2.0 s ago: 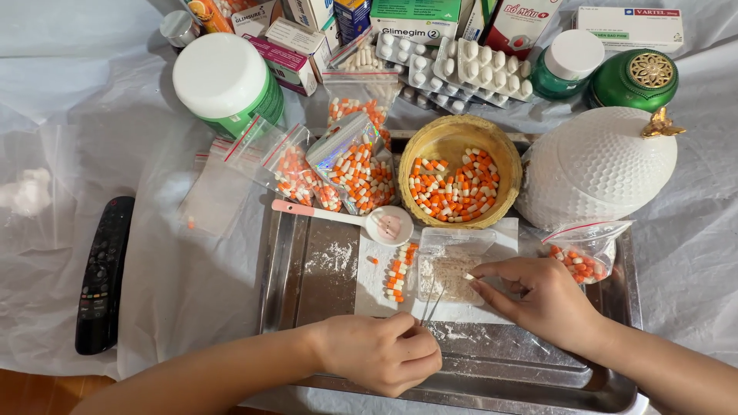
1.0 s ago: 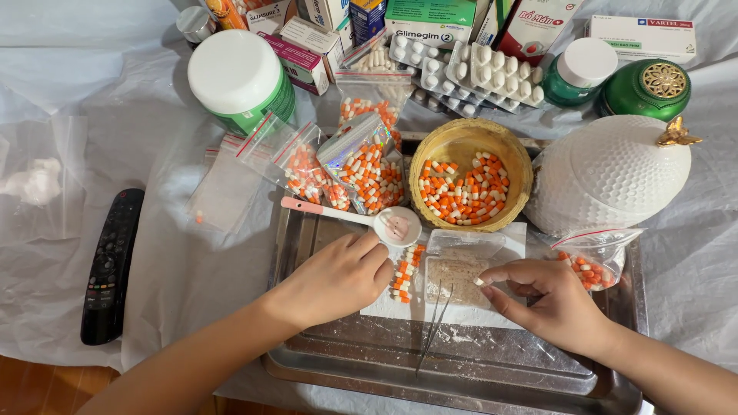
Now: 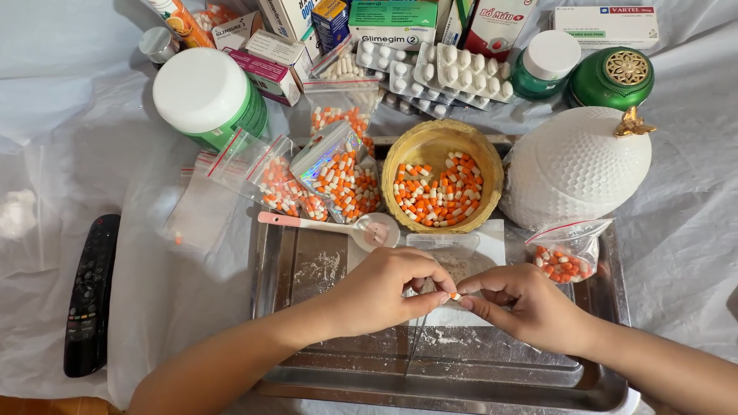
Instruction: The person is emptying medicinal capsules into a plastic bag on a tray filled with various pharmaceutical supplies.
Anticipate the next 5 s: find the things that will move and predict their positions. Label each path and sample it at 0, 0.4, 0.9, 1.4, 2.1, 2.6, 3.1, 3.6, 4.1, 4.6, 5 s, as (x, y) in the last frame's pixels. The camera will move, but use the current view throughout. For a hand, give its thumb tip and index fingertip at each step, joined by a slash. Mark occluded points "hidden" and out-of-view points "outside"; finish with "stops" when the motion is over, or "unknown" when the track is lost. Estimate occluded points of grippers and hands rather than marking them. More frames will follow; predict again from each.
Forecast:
metal tweezers: (415, 335) (415, 335) (415, 335) (415, 335) (415, 335) (415, 335) (415, 335) (427, 316) (450, 291) (423, 277) (419, 271)
orange capsule cap: (452, 295) hidden hidden hidden hidden hidden hidden (357, 282) stops
left hand: (443, 304)/(449, 293) (447, 301)/(455, 288) (449, 303)/(457, 291) (449, 295)/(453, 284) (453, 303)/(456, 291) (444, 299)/(446, 289) (356, 298)/(356, 292) (408, 355)/(413, 340) (447, 306)/(450, 290) (432, 291)/(436, 281) (422, 281)/(424, 277)
right hand: (468, 308)/(454, 291) (469, 301)/(460, 295) (467, 307)/(460, 295) (478, 293)/(467, 291) (480, 300)/(473, 297) (478, 297)/(473, 283) (483, 292)/(475, 280) (481, 293)/(473, 279) (480, 292)/(473, 280) (482, 290)/(472, 277) (478, 299)/(454, 296)

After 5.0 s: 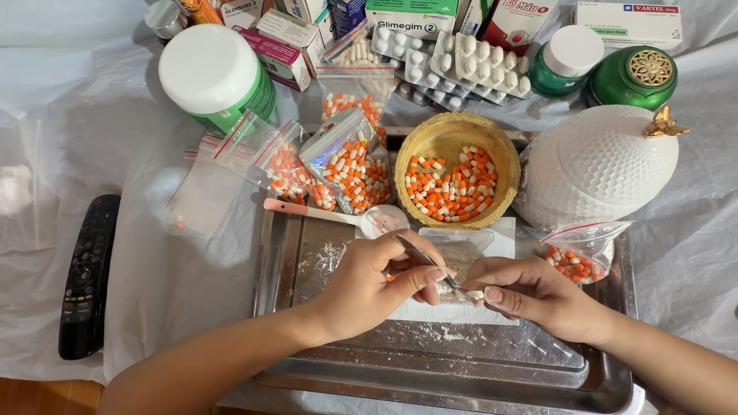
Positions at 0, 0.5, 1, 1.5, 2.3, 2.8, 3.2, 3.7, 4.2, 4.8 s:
metal tweezers: (434, 265) (432, 267) (429, 276) (428, 291) (433, 292) (401, 291) (388, 313) (371, 341) stops
orange capsule cap: (365, 273) (365, 273) (365, 273) (365, 273) (365, 273) (365, 273) (365, 273) hidden hidden (461, 301)
left hand: (435, 275)/(437, 271) (435, 276)/(436, 266) (432, 281)/(437, 268) (436, 297)/(438, 282) (439, 303)/(440, 290) (398, 314)/(412, 301) (349, 345)/(347, 328) (354, 287)/(353, 285) (364, 280)/(365, 274) (450, 311)/(456, 298)
right hand: (487, 296)/(462, 292) (487, 292)/(476, 298) (486, 293)/(477, 296) (479, 304)/(471, 299) (475, 312)/(467, 305) (475, 309)/(466, 302) (475, 306)/(466, 299) (477, 299)/(470, 294) (477, 297)/(468, 291) (476, 312)/(466, 303)

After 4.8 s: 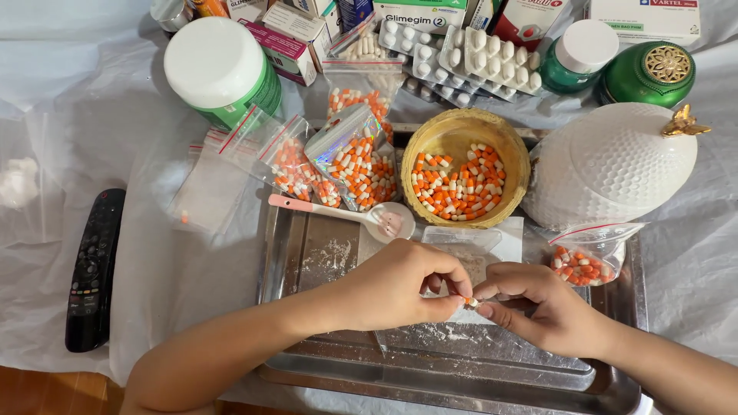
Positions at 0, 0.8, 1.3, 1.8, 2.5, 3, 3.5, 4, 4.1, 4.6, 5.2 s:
capsule with white body: (473, 302) (475, 296) (479, 287) (480, 290) (482, 284) (485, 287) (483, 284) (483, 287) (483, 289) (389, 222) (388, 219)
left hand: (458, 310)/(464, 298) (463, 301)/(471, 289) (465, 298)/(470, 286) (467, 297)/(475, 285) (468, 294)/(474, 283) (469, 297)/(471, 289) (468, 293)/(467, 287) (469, 295)/(467, 288) (469, 298)/(470, 290) (382, 224)/(377, 215) (363, 315)/(369, 302)
right hand: (483, 312)/(473, 302) (484, 305)/(473, 301) (491, 296)/(486, 282) (490, 298)/(481, 289) (494, 290)/(484, 280) (501, 295)/(498, 288) (501, 292)/(492, 284) (500, 293)/(490, 288) (501, 295)/(492, 288) (514, 296)/(503, 271) (512, 291)/(500, 273)

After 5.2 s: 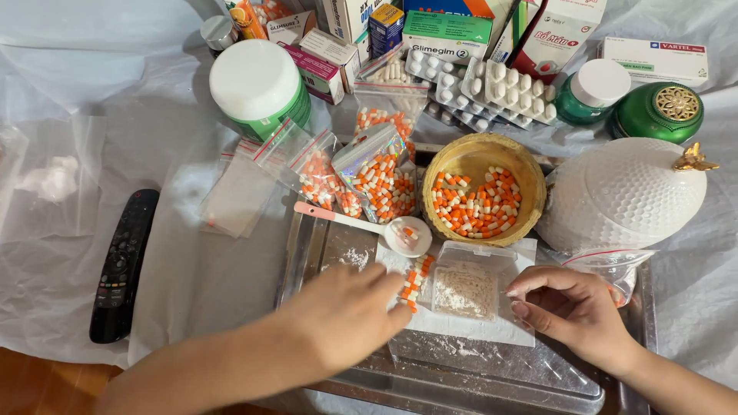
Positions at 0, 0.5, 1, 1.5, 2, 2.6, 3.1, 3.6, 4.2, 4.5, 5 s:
metal tweezers: (389, 356) (381, 356) (399, 286) (418, 283) (466, 300) (477, 306) (373, 302) (383, 314) (398, 332) (408, 344) (408, 344)
second capsule with white body: hidden hidden hidden hidden (482, 314) (489, 316) (490, 301) (492, 313) (498, 320) hidden hidden
left hand: (379, 326)/(386, 313) (356, 353)/(364, 336) (403, 297)/(400, 282) (413, 292)/(418, 278) (472, 315)/(472, 301) (483, 320)/(481, 303) (375, 355)/(374, 339) (468, 334)/(484, 320) (483, 329)/(486, 317) (459, 312)/(463, 301) (442, 302)/(447, 293)
right hand: (523, 312)/(511, 294) (520, 311)/(508, 296) (498, 317)/(493, 300) (499, 319)/(492, 303) (495, 332)/(492, 307) (499, 328)/(497, 317) (505, 318)/(501, 302) (506, 323)/(505, 315) (509, 331)/(512, 322) (512, 320)/(515, 306) (508, 328)/(511, 313)

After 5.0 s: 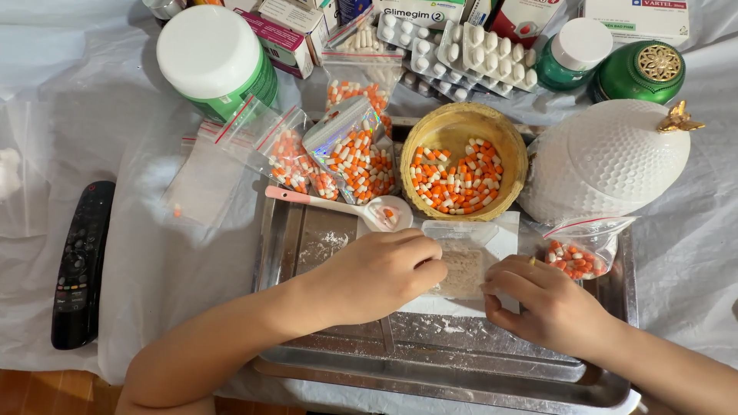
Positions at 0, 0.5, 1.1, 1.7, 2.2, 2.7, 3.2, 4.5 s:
metal tweezers: (387, 332) (387, 332) (387, 332) (387, 332) (369, 283) (370, 288) (360, 341) (429, 269)
left hand: (422, 283)/(426, 274) (413, 284)/(404, 281) (407, 278)/(402, 274) (367, 269)/(371, 260) (377, 341)/(372, 330) (368, 343)/(362, 333) (349, 340)/(351, 329) (443, 281)/(428, 271)
right hand: (490, 304)/(492, 290) (489, 304)/(490, 289) (488, 305)/(490, 289) (488, 299)/(491, 283) (491, 293)/(492, 275) (495, 295)/(498, 281) (496, 298)/(498, 283) (509, 281)/(506, 268)

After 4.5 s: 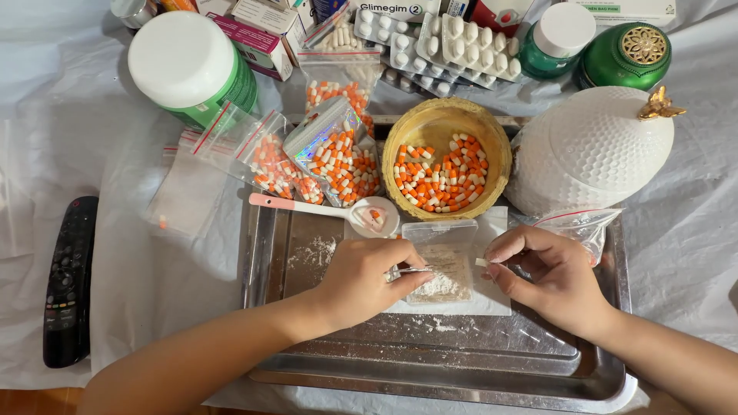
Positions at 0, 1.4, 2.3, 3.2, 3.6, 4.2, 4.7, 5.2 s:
metal tweezers: (413, 271) (423, 286) (412, 279) (417, 271) (420, 274) (426, 281) stops
second capsule with white body: (481, 263) (464, 276) (465, 267) (468, 267) (459, 273) (456, 278) (460, 276) (463, 274)
left hand: (430, 280)/(416, 270) (439, 293)/(425, 284) (424, 283)/(407, 277) (425, 279)/(405, 271) (429, 282)/(410, 276) (432, 287)/(418, 282) (429, 289)/(421, 282) (430, 294)/(422, 287)
right hand: (498, 276)/(495, 262) (482, 290)/(474, 277) (476, 278)/(476, 264) (478, 277)/(479, 262) (475, 284)/(474, 266) (470, 287)/(474, 272) (471, 286)/(474, 271) (471, 287)/(465, 267)

